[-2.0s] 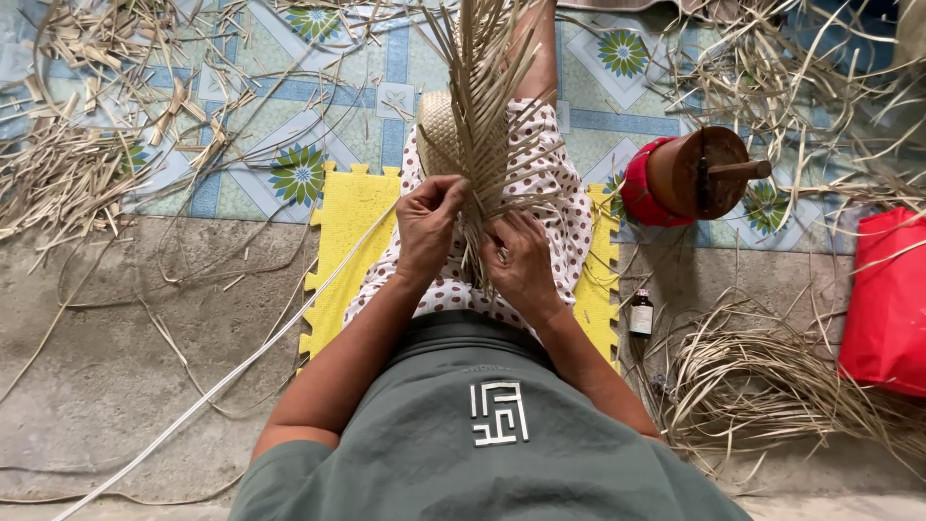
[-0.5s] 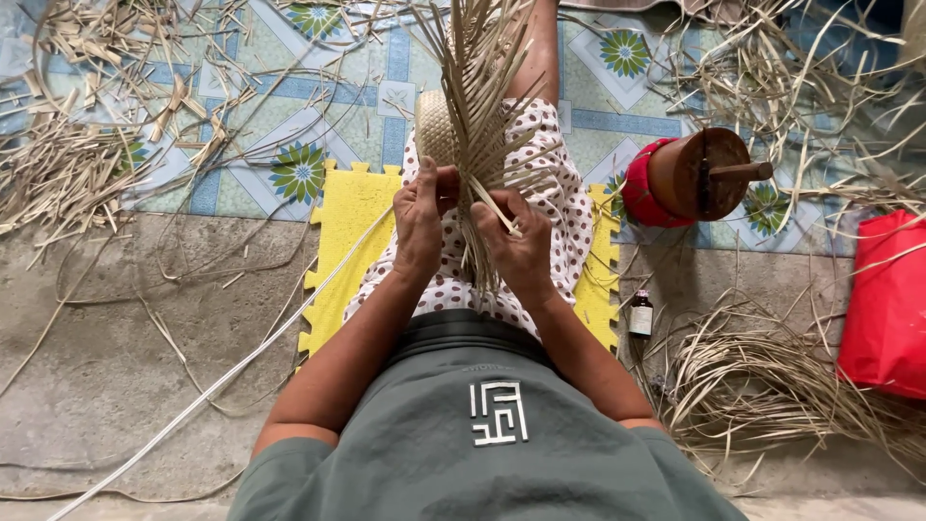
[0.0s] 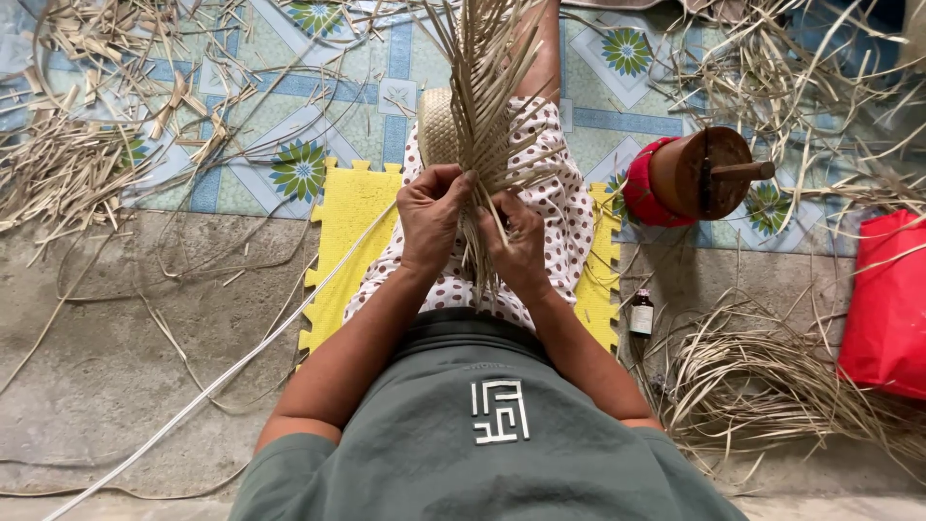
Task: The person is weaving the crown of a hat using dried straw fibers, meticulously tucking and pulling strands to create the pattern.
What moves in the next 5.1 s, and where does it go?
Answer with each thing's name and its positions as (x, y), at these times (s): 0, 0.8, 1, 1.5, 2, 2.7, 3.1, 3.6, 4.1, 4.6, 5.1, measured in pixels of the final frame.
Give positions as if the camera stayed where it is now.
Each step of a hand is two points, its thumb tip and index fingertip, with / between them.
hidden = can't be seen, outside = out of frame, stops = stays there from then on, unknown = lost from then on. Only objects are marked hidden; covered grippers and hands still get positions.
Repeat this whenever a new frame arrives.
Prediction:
left hand: (478, 171)/(474, 174) (458, 158)/(469, 170) (479, 162)/(480, 159) (484, 164)/(480, 157) (488, 163)/(484, 155) (426, 152)/(472, 162) (457, 163)/(471, 169) (441, 157)/(471, 168) (477, 167)/(475, 168) (479, 165)/(478, 168) (425, 153)/(472, 170)
right hand: (476, 209)/(476, 218) (553, 152)/(544, 155) (494, 139)/(491, 135) (495, 136)/(497, 138) (487, 133)/(489, 131) (543, 202)/(531, 207) (487, 202)/(493, 206) (488, 197)/(494, 194) (475, 202)/(477, 206) (485, 214)/(486, 219) (499, 215)/(492, 217)

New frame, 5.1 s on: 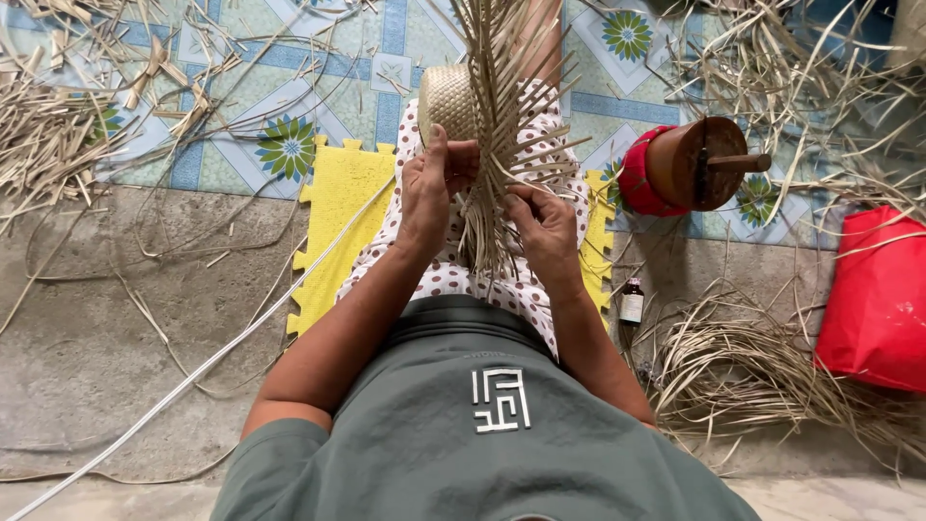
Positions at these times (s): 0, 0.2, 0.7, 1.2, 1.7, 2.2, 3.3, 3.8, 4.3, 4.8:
left hand: (431, 131)/(479, 151) (431, 134)/(480, 152) (482, 146)/(480, 148) (443, 123)/(474, 155) (459, 132)/(466, 154) (448, 194)/(467, 181) (495, 175)/(494, 154) (486, 159)/(488, 147) (490, 151)/(491, 141) (487, 150)/(494, 143)
right hand: (506, 200)/(498, 202) (505, 194)/(503, 193) (489, 206)/(488, 206) (482, 228)/(483, 234) (479, 237)/(480, 227) (485, 209)/(484, 197) (499, 135)/(501, 131) (502, 134)/(501, 137) (503, 132)/(505, 127) (522, 119)/(524, 110)

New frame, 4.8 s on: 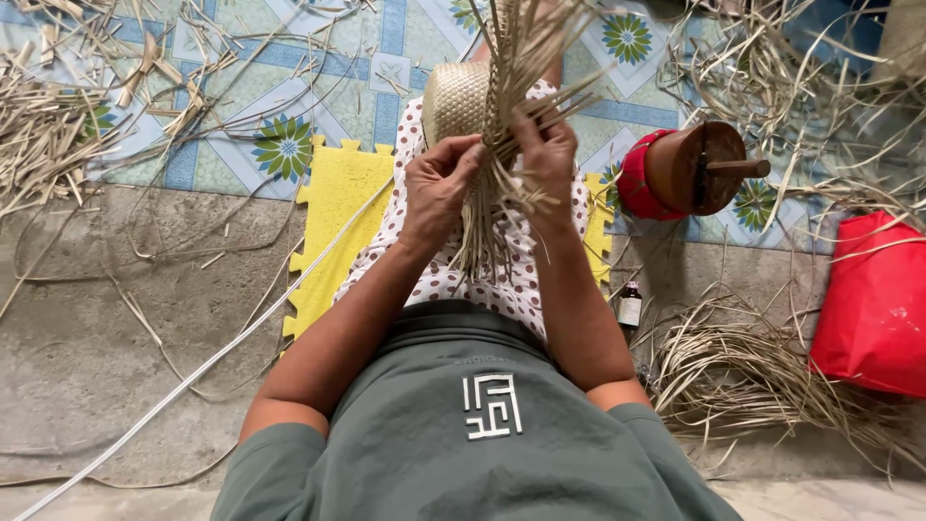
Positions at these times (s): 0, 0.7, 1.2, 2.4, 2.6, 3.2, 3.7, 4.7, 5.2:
left hand: (480, 149)/(487, 141) (455, 149)/(476, 149) (480, 151)/(475, 147) (471, 140)/(483, 157) (490, 150)/(487, 153) (479, 142)/(483, 157) (491, 137)/(492, 145) (456, 119)/(476, 153) (449, 122)/(486, 147)
right hand: (516, 117)/(517, 108) (491, 188)/(502, 194) (481, 193)/(473, 196) (491, 179)/(486, 191) (490, 188)/(486, 197) (485, 213)/(485, 222) (506, 166)/(503, 168) (498, 160)/(495, 166) (486, 165)/(486, 176)

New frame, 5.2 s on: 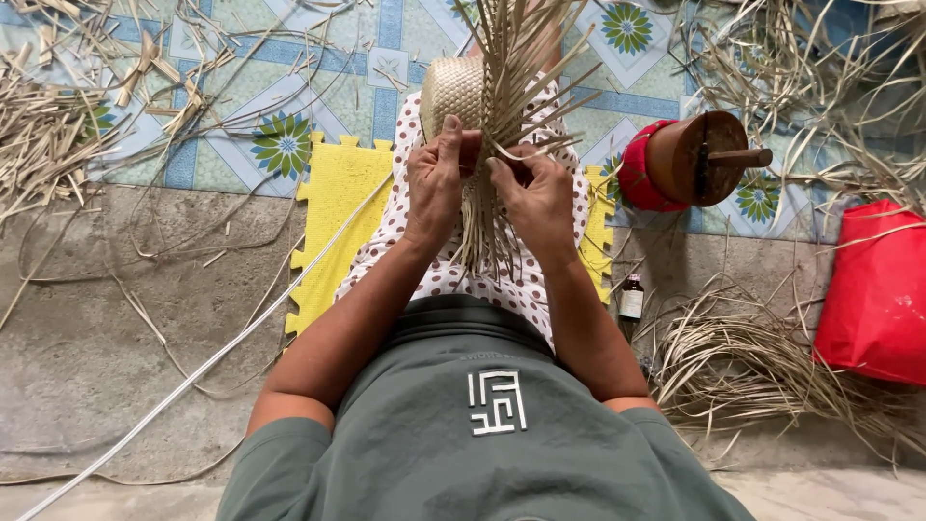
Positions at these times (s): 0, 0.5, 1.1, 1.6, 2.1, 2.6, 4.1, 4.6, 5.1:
partly woven straw hat: (483, 107) (486, 108) (492, 119) (487, 115) (495, 116) (500, 119) (507, 122) (507, 120) (500, 120)
left hand: (456, 119)/(493, 144) (496, 137)/(496, 139) (483, 162)/(489, 167) (471, 160)/(483, 167) (502, 176)/(498, 165) (504, 177)/(501, 165) (505, 160)/(510, 159) (489, 179)/(496, 169) (502, 185)/(499, 173)
right hand: (493, 162)/(493, 173) (502, 175)/(495, 176) (486, 202)/(487, 206) (504, 205)/(511, 206) (507, 163)/(508, 158) (513, 162)/(512, 154) (549, 124)/(552, 119) (536, 219)/(526, 213) (500, 206)/(498, 206)

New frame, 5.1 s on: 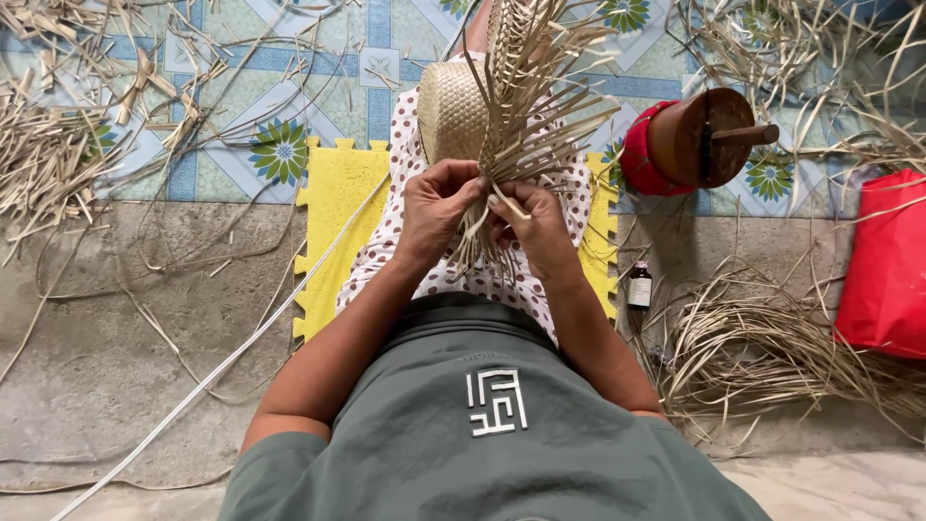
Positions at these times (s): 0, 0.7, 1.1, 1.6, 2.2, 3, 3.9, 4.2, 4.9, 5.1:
left hand: (488, 181)/(485, 168) (493, 171)/(487, 166) (469, 157)/(483, 174) (499, 166)/(494, 163) (498, 165)/(497, 166) (501, 167)/(498, 153) (471, 159)/(485, 156) (445, 151)/(483, 163) (501, 158)/(497, 156) (499, 156)/(495, 154)
right hand: (490, 201)/(490, 201) (488, 213)/(486, 223) (515, 214)/(500, 224) (488, 197)/(489, 206) (497, 225)/(493, 236) (518, 141)/(519, 137) (565, 131)/(575, 120) (495, 225)/(503, 216) (495, 203)/(492, 205) (492, 206)/(489, 215)

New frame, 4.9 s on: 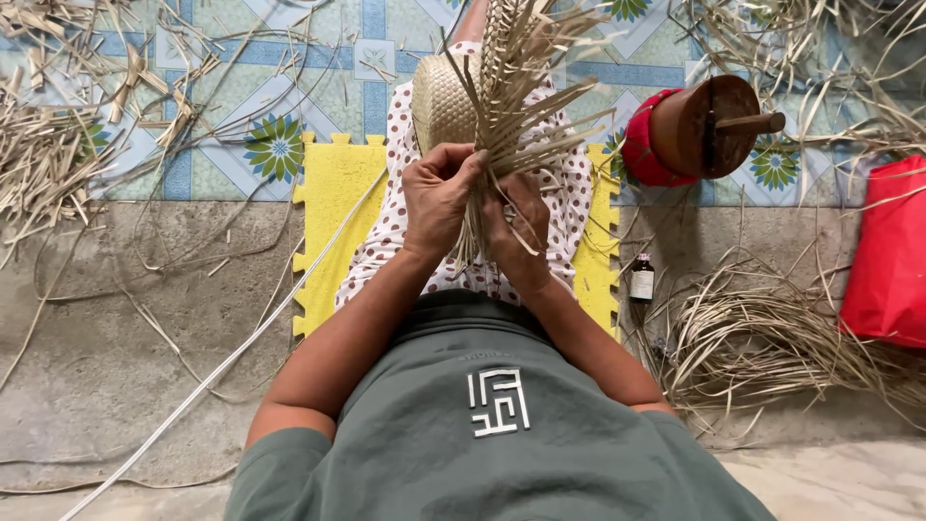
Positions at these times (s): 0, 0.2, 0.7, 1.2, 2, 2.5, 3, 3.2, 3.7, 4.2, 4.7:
left hand: (493, 152)/(489, 150) (491, 150)/(487, 148) (443, 133)/(474, 156) (476, 180)/(485, 183) (483, 173)/(488, 180) (491, 168)/(491, 172) (479, 163)/(480, 167) (484, 161)/(484, 165) (481, 167)/(480, 171) (460, 156)/(478, 183) (473, 171)/(480, 178)
right hand: (489, 197)/(486, 200) (486, 201)/(483, 210) (587, 180)/(568, 179) (504, 170)/(509, 157) (499, 171)/(509, 150) (503, 173)/(504, 146) (495, 144)/(497, 143) (493, 152)/(499, 143) (495, 152)/(503, 141) (611, 146)/(643, 130) (507, 208)/(508, 203)

